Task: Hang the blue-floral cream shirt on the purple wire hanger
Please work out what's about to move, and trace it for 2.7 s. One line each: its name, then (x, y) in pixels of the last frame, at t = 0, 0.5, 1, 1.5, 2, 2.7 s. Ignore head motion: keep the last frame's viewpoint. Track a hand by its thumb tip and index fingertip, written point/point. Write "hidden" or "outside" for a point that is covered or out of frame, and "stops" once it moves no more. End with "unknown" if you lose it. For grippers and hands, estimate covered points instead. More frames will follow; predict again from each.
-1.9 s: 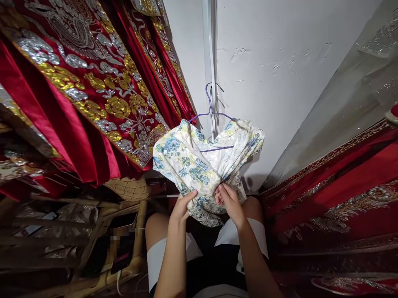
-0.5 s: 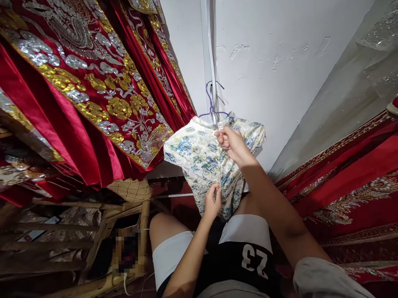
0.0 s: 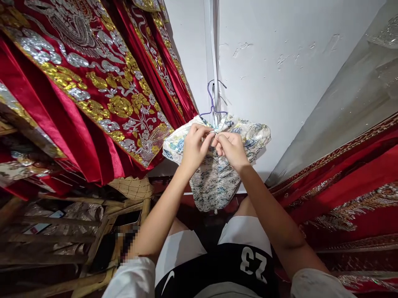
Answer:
blue-floral cream shirt: (215, 166) (214, 158) (222, 177) (221, 204) (208, 179) (205, 168)
left hand: (213, 135)/(213, 133) (162, 147)/(169, 150) (188, 174)/(190, 177) (210, 180)/(216, 169) (187, 187)/(179, 192) (176, 137)/(175, 130)
right hand: (216, 137)/(214, 146) (213, 174)/(213, 182) (222, 189)/(223, 200) (215, 185)/(212, 187) (226, 145)/(220, 139) (238, 143)/(234, 129)

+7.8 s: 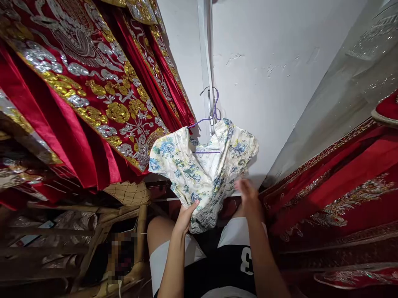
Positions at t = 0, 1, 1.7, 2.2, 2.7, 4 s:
blue-floral cream shirt: (204, 174) (215, 165) (213, 165) (220, 170) (218, 160) (214, 198)
left hand: (199, 201)/(195, 189) (213, 198)/(215, 194) (218, 203)/(219, 209) (216, 137)/(218, 136) unknown

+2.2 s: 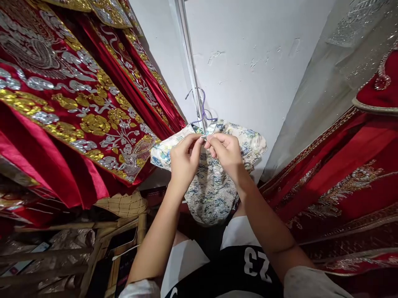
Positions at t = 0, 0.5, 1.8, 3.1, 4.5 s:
blue-floral cream shirt: (210, 174) (211, 162) (210, 201) (204, 182) (215, 171)
right hand: (206, 137)/(206, 151) (214, 181)/(215, 193) (217, 170)/(221, 171) (227, 155)/(234, 161) (256, 127)/(253, 131)

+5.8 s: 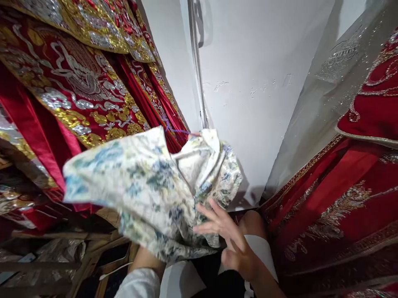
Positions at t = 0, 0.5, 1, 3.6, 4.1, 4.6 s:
blue-floral cream shirt: (165, 192) (206, 200) (191, 191) (211, 188) (220, 213) (208, 206)
right hand: (221, 265)/(207, 201) (217, 223)/(209, 227) (202, 197)/(206, 205) (212, 207)/(214, 217) (220, 195)/(209, 201) (216, 167)/(210, 161)

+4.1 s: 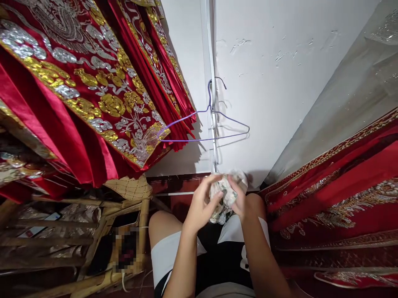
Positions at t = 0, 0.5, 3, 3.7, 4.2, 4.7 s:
blue-floral cream shirt: (225, 195) (212, 187) (222, 152) (191, 199) (164, 221) (207, 170)
purple wire hanger: (207, 125) (207, 125) (208, 103) (177, 166) (169, 191) (226, 119)
left hand: (219, 193)/(220, 181) (196, 195)/(192, 202) (172, 129)/(176, 132) (186, 141)/(185, 140) (205, 162)/(194, 166) (173, 164)/(189, 162)
right hand: (226, 177)/(214, 182) (224, 148)/(218, 142) (291, 100)/(272, 88) (219, 253)/(190, 234) (205, 175)/(199, 151) (249, 144)/(254, 122)

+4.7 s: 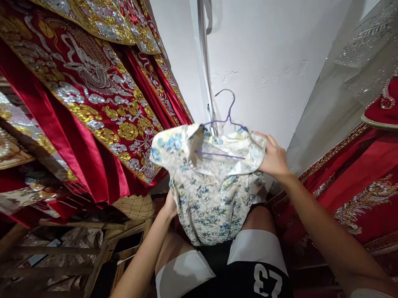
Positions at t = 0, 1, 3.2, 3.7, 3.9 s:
blue-floral cream shirt: (210, 182) (210, 183) (213, 172) (220, 207) (219, 204)
purple wire hanger: (224, 137) (208, 144) stops
left hand: (179, 179)/(193, 176) (210, 211)/(205, 199) (163, 169)/(166, 164) (194, 192)/(197, 195) (238, 209)/(241, 210)
right hand: (248, 156)/(250, 136) (220, 198)/(228, 211) (224, 190)/(225, 200) (220, 194)/(218, 205) (236, 183)/(221, 192)

